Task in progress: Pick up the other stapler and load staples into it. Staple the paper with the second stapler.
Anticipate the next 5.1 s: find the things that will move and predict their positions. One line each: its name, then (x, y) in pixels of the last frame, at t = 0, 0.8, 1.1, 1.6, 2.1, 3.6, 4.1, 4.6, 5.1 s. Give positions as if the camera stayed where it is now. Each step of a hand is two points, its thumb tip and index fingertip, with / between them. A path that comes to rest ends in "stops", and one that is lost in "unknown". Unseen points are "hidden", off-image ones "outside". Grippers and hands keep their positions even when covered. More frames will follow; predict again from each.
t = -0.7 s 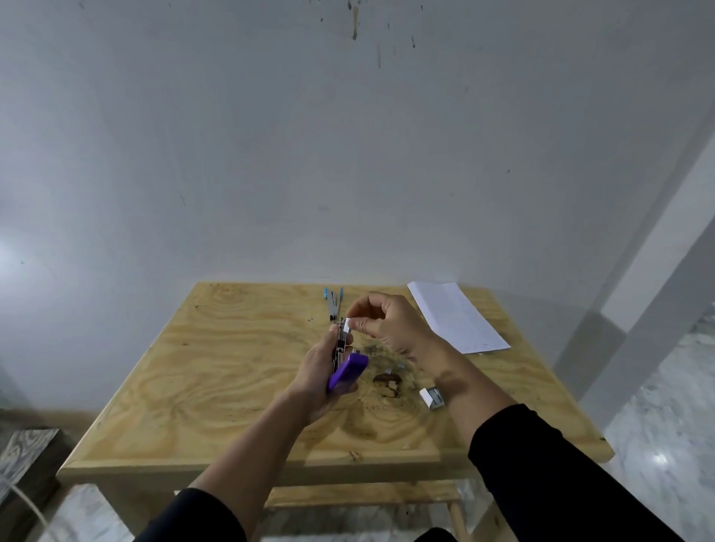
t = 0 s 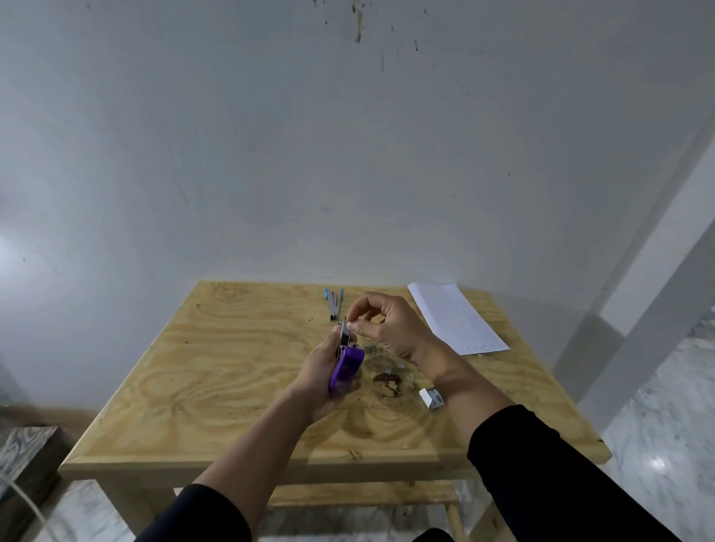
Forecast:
purple stapler: (345, 361) (344, 360) (343, 356) (340, 346) (395, 326) (485, 360) (482, 362) (479, 363) (487, 362)
left hand: (341, 326)/(358, 339) (340, 329)/(357, 337) (337, 325)/(353, 335) (331, 321)/(360, 332) (349, 310)/(370, 331) (446, 321)/(436, 331) (452, 324)/(441, 332) (450, 324)/(439, 333) (442, 325)/(437, 334)
right hand: (346, 324)/(349, 322) (343, 325)/(341, 320) (351, 324)/(337, 321) (332, 336)/(338, 309) (394, 304)/(380, 314) (473, 331)/(458, 356) (468, 334)/(457, 355) (460, 338)/(456, 352) (475, 334)/(462, 356)

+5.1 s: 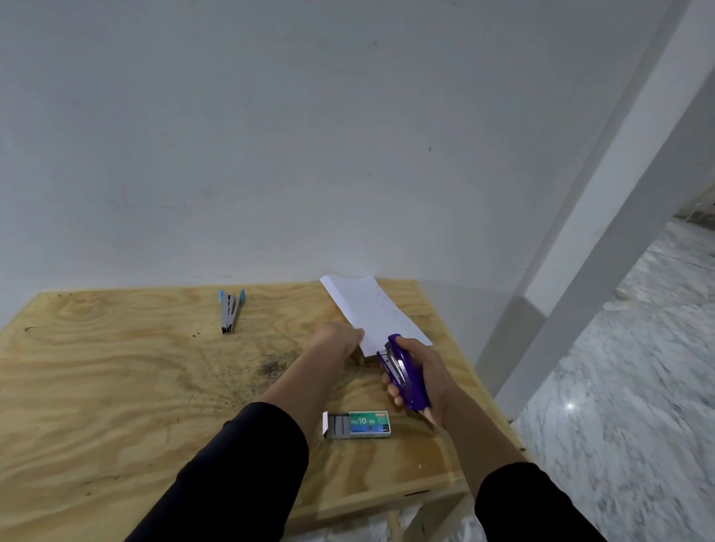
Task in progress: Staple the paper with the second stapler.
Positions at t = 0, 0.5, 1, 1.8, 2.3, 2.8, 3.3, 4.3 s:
purple stapler: (404, 374) (403, 374) (286, 334) (262, 306) (269, 308) stops
small staple box: (357, 425) (357, 425) (357, 425) (357, 425) (357, 425) (357, 415) (344, 412) (344, 417)
left hand: (359, 329)/(355, 339) (336, 341)/(330, 345) (213, 379)/(213, 377) (209, 374)/(209, 378) (269, 404)/(269, 394) (329, 428)/(331, 419) (326, 430)/(322, 421) (358, 357)/(350, 369)
right hand: (392, 342)/(377, 367) (392, 340)/(380, 371) (279, 329)/(280, 337) (262, 290)/(271, 314) (356, 377)/(356, 376) (370, 429)/(364, 404) (343, 424)/(344, 397) (386, 357)/(380, 345)

